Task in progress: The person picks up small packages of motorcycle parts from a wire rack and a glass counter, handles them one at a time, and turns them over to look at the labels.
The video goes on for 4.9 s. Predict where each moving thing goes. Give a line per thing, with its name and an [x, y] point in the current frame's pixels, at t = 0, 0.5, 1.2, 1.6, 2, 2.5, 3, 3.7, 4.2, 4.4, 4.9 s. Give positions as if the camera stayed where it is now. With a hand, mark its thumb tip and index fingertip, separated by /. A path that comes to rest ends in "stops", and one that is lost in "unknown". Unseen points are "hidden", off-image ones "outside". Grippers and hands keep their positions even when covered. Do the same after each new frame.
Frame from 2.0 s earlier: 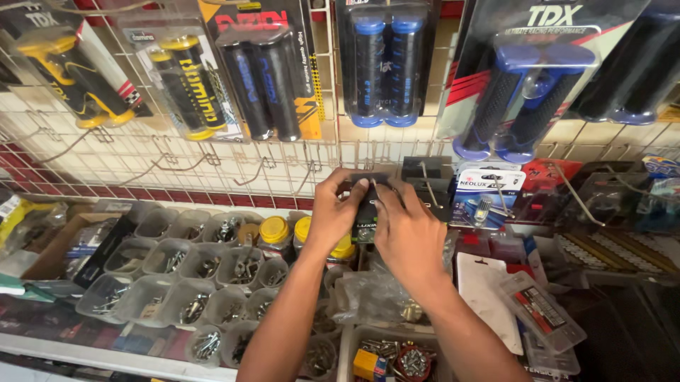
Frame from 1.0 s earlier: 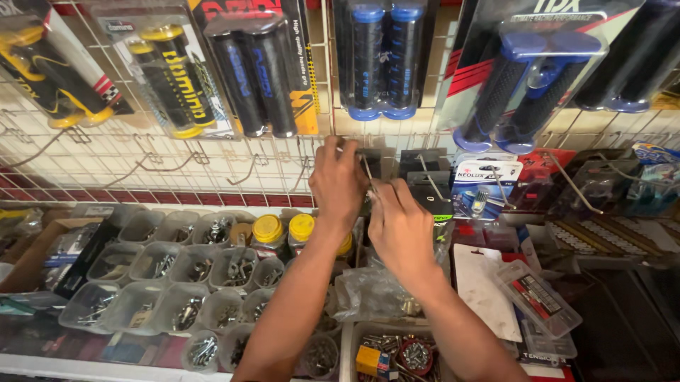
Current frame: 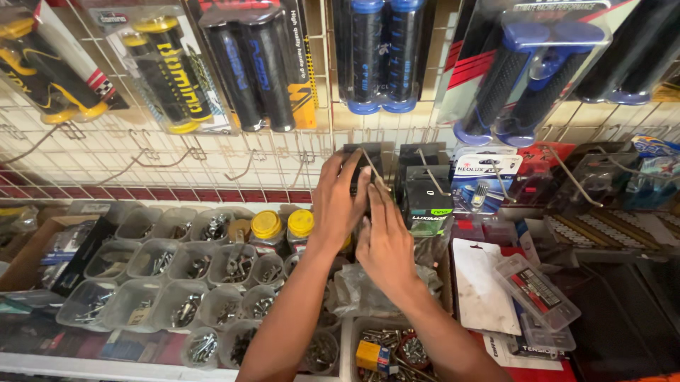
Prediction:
black and green Luximos box: [372, 173] [357, 183] [357, 183] [357, 183] [357, 183] hidden hidden hidden hidden hidden hidden
left hand: [367, 170]/[360, 151] [360, 200]/[352, 169] [340, 295]/[326, 260] outside/[257, 370] outside outside unknown
right hand: [370, 224]/[375, 185] [369, 238]/[372, 196] [358, 304]/[346, 271] outside/[279, 369] outside outside unknown

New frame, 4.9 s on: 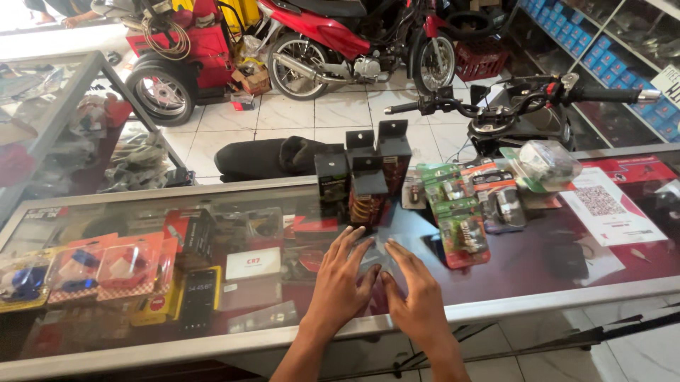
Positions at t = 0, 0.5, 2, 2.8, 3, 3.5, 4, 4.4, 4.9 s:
black and green Luximos box: [333, 181] [333, 181] [336, 171] [335, 169] [331, 169] [323, 174] [324, 189] [331, 212] [370, 233]
left hand: [376, 269]/[370, 239] [342, 259]/[340, 222] [338, 177]/[329, 148] [341, 188]/[332, 165] [338, 189]/[333, 168] [328, 186]/[325, 171] [319, 190]/[328, 185] [324, 210]/[331, 201] [366, 230]/[368, 197]
right hand: [386, 274]/[389, 244] [350, 257]/[353, 227] [328, 178]/[334, 150] [335, 180]/[330, 160] [335, 183]/[327, 164] [327, 195]/[321, 173] [333, 203]/[329, 180] [334, 227]/[340, 199] [370, 248]/[389, 226]

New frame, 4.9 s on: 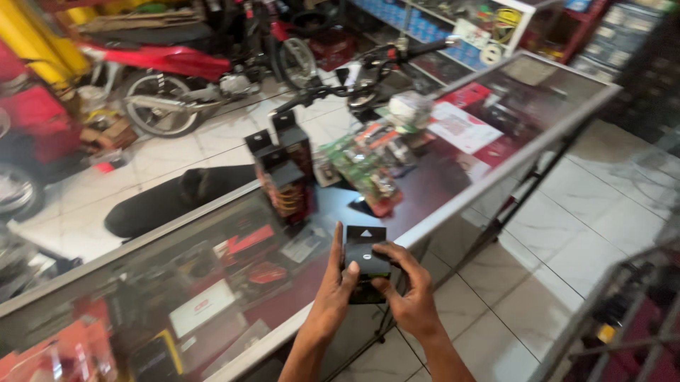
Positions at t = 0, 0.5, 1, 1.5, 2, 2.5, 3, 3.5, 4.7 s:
black and green Luximos box: [365, 265] [485, 305] outside outside outside outside outside outside hidden
left hand: [356, 262]/[338, 225] [480, 311]/[478, 278] outside/[614, 376] outside outside outside outside unknown
right hand: [368, 279]/[376, 247] [486, 322]/[501, 289] outside outside outside outside outside unknown

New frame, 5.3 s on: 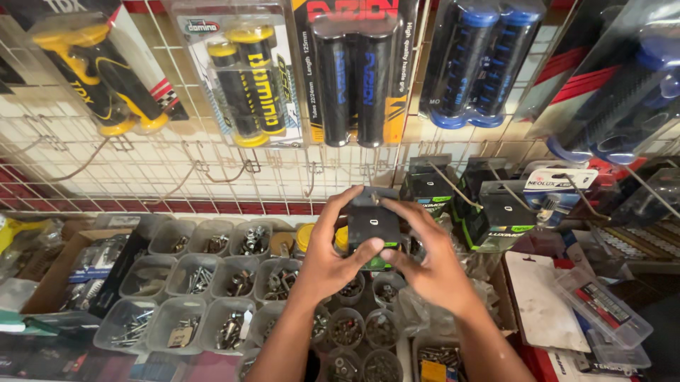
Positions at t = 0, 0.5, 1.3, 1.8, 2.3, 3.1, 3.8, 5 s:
black and green Luximos box: [373, 231] [439, 250] [471, 240] [462, 227] [457, 212] [455, 206] [459, 210] [450, 219]
left hand: [381, 242]/[362, 189] [458, 282]/[434, 202] [447, 194]/[492, 194] [478, 198]/[486, 181] [453, 185]/[441, 164] [454, 192]/[420, 166] [462, 193]/[445, 154] [415, 296]/[392, 255]
right hand: [382, 255]/[384, 201] [441, 281]/[455, 221] [494, 270]/[499, 216] [482, 256]/[490, 205] [475, 232]/[481, 193] [453, 227]/[500, 174] [456, 233]/[501, 183] [436, 322]/[450, 283]

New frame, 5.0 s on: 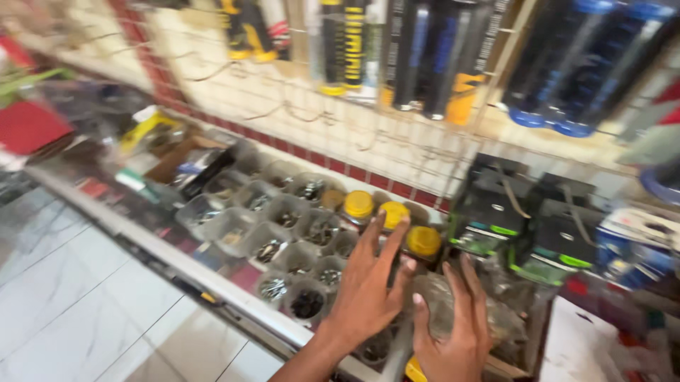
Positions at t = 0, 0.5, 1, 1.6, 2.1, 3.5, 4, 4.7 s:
left hand: [411, 265]/[403, 220] [282, 351]/[261, 307] outside outside outside unknown
right hand: [422, 296]/[449, 265] [296, 362]/[299, 323] outside outside outside unknown

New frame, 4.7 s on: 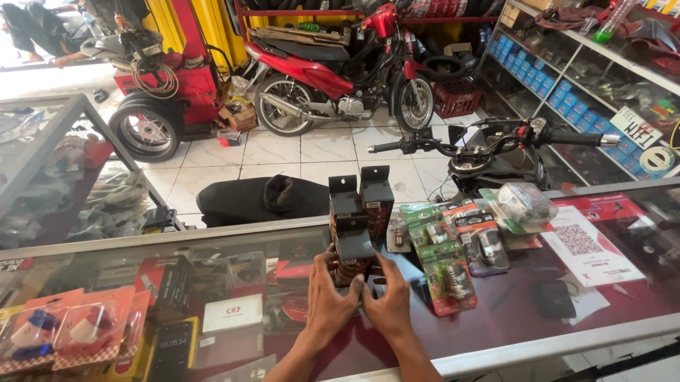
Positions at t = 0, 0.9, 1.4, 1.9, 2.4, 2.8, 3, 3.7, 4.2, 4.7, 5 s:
black N MAX box with yellow spring picture: [354, 251] outside outside outside hidden hidden hidden hidden hidden hidden hidden
left hand: [360, 278]/[335, 254] outside/[395, 312] outside outside outside outside unknown
right hand: [362, 279]/[373, 249] [416, 372]/[438, 349] outside outside outside unknown

